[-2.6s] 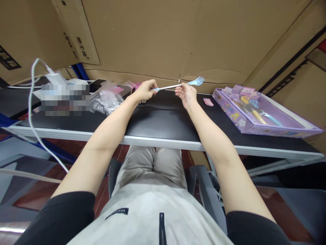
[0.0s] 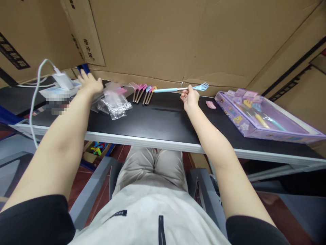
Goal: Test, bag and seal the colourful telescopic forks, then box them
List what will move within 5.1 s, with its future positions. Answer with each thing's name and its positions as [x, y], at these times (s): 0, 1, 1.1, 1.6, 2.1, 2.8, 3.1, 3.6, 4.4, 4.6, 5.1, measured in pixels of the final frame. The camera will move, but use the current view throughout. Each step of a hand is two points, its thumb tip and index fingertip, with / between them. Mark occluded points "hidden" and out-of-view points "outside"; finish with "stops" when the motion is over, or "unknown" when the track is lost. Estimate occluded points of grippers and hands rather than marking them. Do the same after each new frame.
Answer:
blue telescopic fork: [181, 89] [168, 89] [168, 89] [169, 89] [171, 85] [176, 82] [177, 80] [177, 83] [177, 86] [177, 86] [166, 90]
left hand: [106, 75]/[96, 69] [160, 92]/[162, 91] [160, 92]/[162, 91] [162, 92]/[164, 92] [160, 89]/[163, 89] [154, 85]/[157, 85] [153, 80]/[154, 80] [142, 85]/[144, 86] [141, 89]/[144, 88] [140, 88]/[144, 88] [155, 92]/[156, 95]
right hand: [185, 76]/[187, 87] [176, 80]/[180, 88] [175, 81]/[180, 88] [176, 79]/[181, 88] [179, 77]/[184, 84] [201, 69]/[201, 80] [206, 71]/[208, 82] [214, 77]/[218, 85] [214, 71]/[216, 86] [218, 70]/[217, 87] [177, 75]/[182, 90]

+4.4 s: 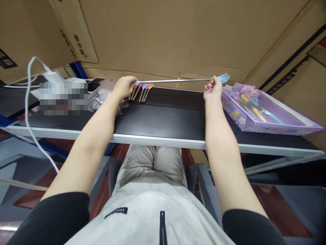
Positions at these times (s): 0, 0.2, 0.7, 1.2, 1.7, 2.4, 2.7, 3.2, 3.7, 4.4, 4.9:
blue telescopic fork: [173, 81] [173, 81] [162, 85] [161, 84] [164, 75] [164, 75] [163, 77] [162, 81] [159, 85] [161, 81] [164, 74]
left hand: [136, 85]/[139, 85] [135, 85]/[139, 85] [151, 89]/[152, 92] [152, 89]/[153, 92] [136, 78]/[139, 80] [129, 72]/[128, 79] [129, 73]/[127, 80] [142, 81]/[140, 85] [150, 87]/[151, 91] [147, 84]/[149, 88] [125, 76]/[127, 76]
right hand: [210, 65]/[213, 80] [214, 64]/[213, 81] [172, 70]/[178, 85] [168, 74]/[175, 85] [202, 59]/[196, 75] [208, 71]/[208, 78] [205, 67]/[205, 80] [185, 69]/[189, 81] [167, 71]/[176, 87] [176, 69]/[180, 81] [206, 67]/[208, 76]

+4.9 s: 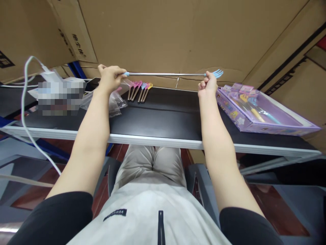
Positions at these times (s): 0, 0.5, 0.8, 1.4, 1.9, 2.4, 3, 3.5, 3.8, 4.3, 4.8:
blue telescopic fork: [163, 74] [164, 76] [165, 76] [161, 85] [164, 91] [162, 97] [162, 103] [161, 104] [164, 102] [183, 101] [183, 101]
left hand: [124, 76]/[126, 76] [122, 77]/[125, 76] [122, 77]/[125, 76] [150, 89]/[149, 93] [158, 98]/[154, 100] [162, 100]/[157, 104] [162, 104]/[158, 107] [149, 95]/[148, 99] [147, 94]/[146, 98] [147, 94]/[146, 98] [137, 88]/[132, 85]
right hand: [206, 68]/[207, 76] [209, 69]/[211, 76] [206, 66]/[210, 77] [174, 71]/[178, 83] [170, 79]/[174, 85] [162, 94]/[163, 95] [162, 103]/[162, 101] [159, 102]/[157, 103] [165, 105]/[163, 103] [183, 104]/[181, 104] [183, 104]/[181, 105]

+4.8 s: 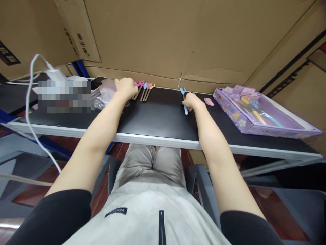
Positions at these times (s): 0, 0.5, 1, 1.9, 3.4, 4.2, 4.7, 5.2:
long clear plastic sleeve: hidden hidden [111, 93] [120, 52] [146, 83] [147, 96] [151, 97] [155, 98]
left hand: [140, 88]/[134, 85] [139, 90]/[121, 86] [138, 96]/[127, 89] [122, 47]/[121, 57] [140, 78]/[136, 72] [127, 89]/[127, 80] [141, 90]/[141, 81] [150, 101]/[154, 96]
right hand: [185, 105]/[183, 105] [183, 105]/[182, 105] [183, 105]/[183, 105] [183, 98]/[183, 96] [173, 93]/[164, 89] [173, 103]/[168, 97] [174, 101]/[170, 97] [181, 95]/[178, 92]

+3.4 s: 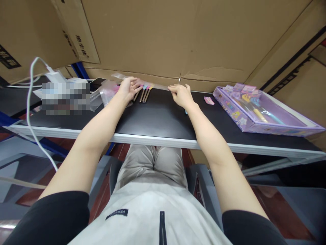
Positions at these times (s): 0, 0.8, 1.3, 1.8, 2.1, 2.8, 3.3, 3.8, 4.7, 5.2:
long clear plastic sleeve: [145, 83] [146, 96] [150, 97] [155, 98] [155, 98] [154, 98] [154, 98] stops
left hand: [140, 78]/[135, 72] [127, 90]/[126, 81] [140, 90]/[140, 81] [150, 101]/[153, 96] stops
right hand: [172, 92]/[163, 89] [172, 102]/[167, 97] [174, 100]/[169, 96] [181, 95]/[177, 91] [180, 97]/[177, 93] [176, 98]/[174, 95] [172, 101]/[170, 98] [170, 102]/[166, 98] [182, 99]/[182, 98] unknown

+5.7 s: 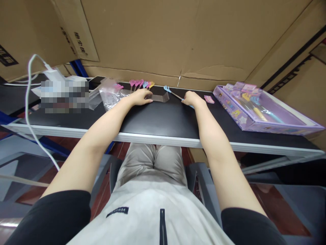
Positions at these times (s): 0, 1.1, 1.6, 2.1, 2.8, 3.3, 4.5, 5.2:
blue telescopic fork: [181, 99] [179, 89] [187, 98] [186, 99] [185, 100] [184, 100] [190, 98] [193, 99]
right hand: [181, 103]/[182, 99] [184, 93]/[182, 91] [190, 100]/[189, 99] unknown

